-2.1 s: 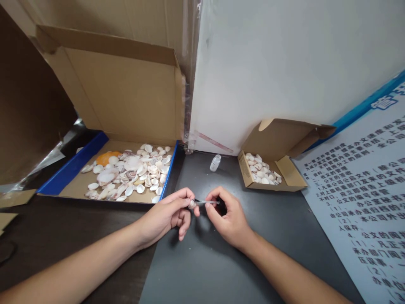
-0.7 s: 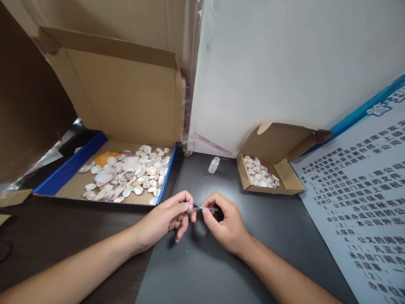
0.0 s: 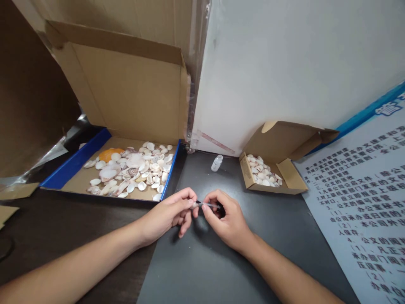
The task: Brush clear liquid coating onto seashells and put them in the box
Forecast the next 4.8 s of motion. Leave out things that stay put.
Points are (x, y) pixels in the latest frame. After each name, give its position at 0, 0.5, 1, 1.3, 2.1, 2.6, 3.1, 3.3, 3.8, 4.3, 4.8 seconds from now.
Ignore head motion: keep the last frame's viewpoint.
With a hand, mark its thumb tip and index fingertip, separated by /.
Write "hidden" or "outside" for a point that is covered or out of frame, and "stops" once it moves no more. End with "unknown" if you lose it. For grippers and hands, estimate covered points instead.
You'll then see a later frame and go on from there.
right hand: (206, 207)/(205, 208) (207, 208)/(206, 210) (208, 211)/(213, 216) (208, 207)/(211, 213) (206, 208)/(208, 214) (205, 208)/(206, 212) (205, 209)/(205, 213) (204, 209)/(205, 213) (207, 209)/(205, 215) (206, 209)/(205, 216) (207, 207)/(207, 212)

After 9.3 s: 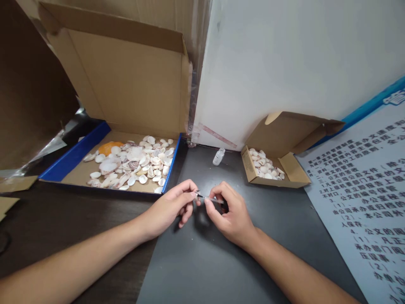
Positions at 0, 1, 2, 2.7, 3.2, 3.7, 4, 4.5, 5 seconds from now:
left hand: (197, 193)/(195, 201) (199, 193)/(193, 199) (198, 189)/(193, 193) (201, 192)/(193, 195) (198, 197)/(194, 198) (200, 193)/(193, 195) (200, 192)/(194, 194) (202, 194)/(195, 196) (202, 195)/(195, 198)
right hand: (209, 202)/(211, 204) (209, 202)/(211, 205) (206, 200)/(206, 203) (207, 200)/(208, 204) (210, 199)/(211, 202) (211, 200)/(209, 201) (211, 204)/(208, 204) (211, 205)/(204, 200) (213, 201)/(208, 198)

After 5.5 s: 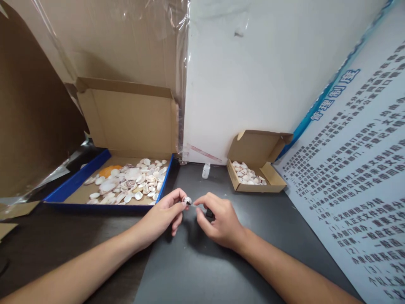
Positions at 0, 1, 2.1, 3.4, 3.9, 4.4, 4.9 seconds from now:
small brush with black cap handle: (201, 210) (204, 202) (200, 205) (203, 209) (205, 214) (210, 209) (204, 214)
left hand: (191, 201)/(185, 206) (191, 199)/(185, 206) (189, 198)/(184, 205) (192, 204)/(186, 208) (196, 205)/(189, 211) (182, 198)/(175, 207) unknown
right hand: (199, 209)/(195, 205) (202, 206)/(201, 206) (200, 206)/(197, 205) (205, 216)/(199, 216) (204, 222)/(197, 219) (208, 213)/(202, 209) (205, 220)/(199, 217)

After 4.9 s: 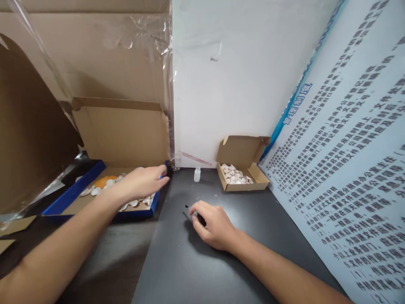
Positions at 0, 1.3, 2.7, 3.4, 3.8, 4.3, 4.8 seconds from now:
small brush with black cap handle: (196, 215) (201, 216) (215, 189) (216, 163) (215, 166) stops
small clear bottle: (197, 175) (197, 175) (197, 175) (207, 178) (210, 179) stops
right hand: (197, 220)/(191, 217) (199, 217)/(193, 213) (214, 188)/(210, 189) (210, 155)/(216, 167) (209, 157)/(216, 167) (207, 160)/(220, 170) (209, 156)/(217, 168)

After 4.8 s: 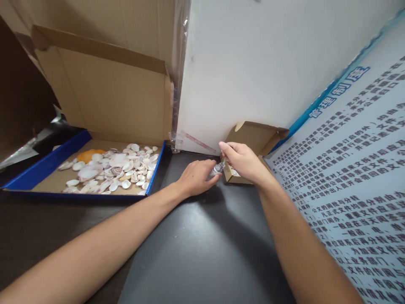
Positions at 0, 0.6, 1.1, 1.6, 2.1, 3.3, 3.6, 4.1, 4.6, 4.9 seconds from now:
small brush with black cap handle: (225, 159) (225, 156) (221, 157) (226, 154) (233, 158) (225, 156) stops
small clear bottle: (216, 170) (215, 167) (214, 168) (210, 164) (203, 159) (214, 172) stops
left hand: (220, 174)/(214, 173) (219, 172)/(213, 171) (219, 171)/(215, 169) (215, 167)/(209, 167) (205, 163)/(201, 162) (221, 174)/(212, 175) stops
right hand: (220, 142)/(226, 158) (221, 140)/(224, 154) (218, 151)/(226, 162) (229, 145)/(233, 153) (236, 149)/(242, 155) (221, 145)/(222, 154) (226, 149)/(222, 154) (222, 149)/(223, 159) (220, 146)/(223, 151) (218, 147)/(229, 151)

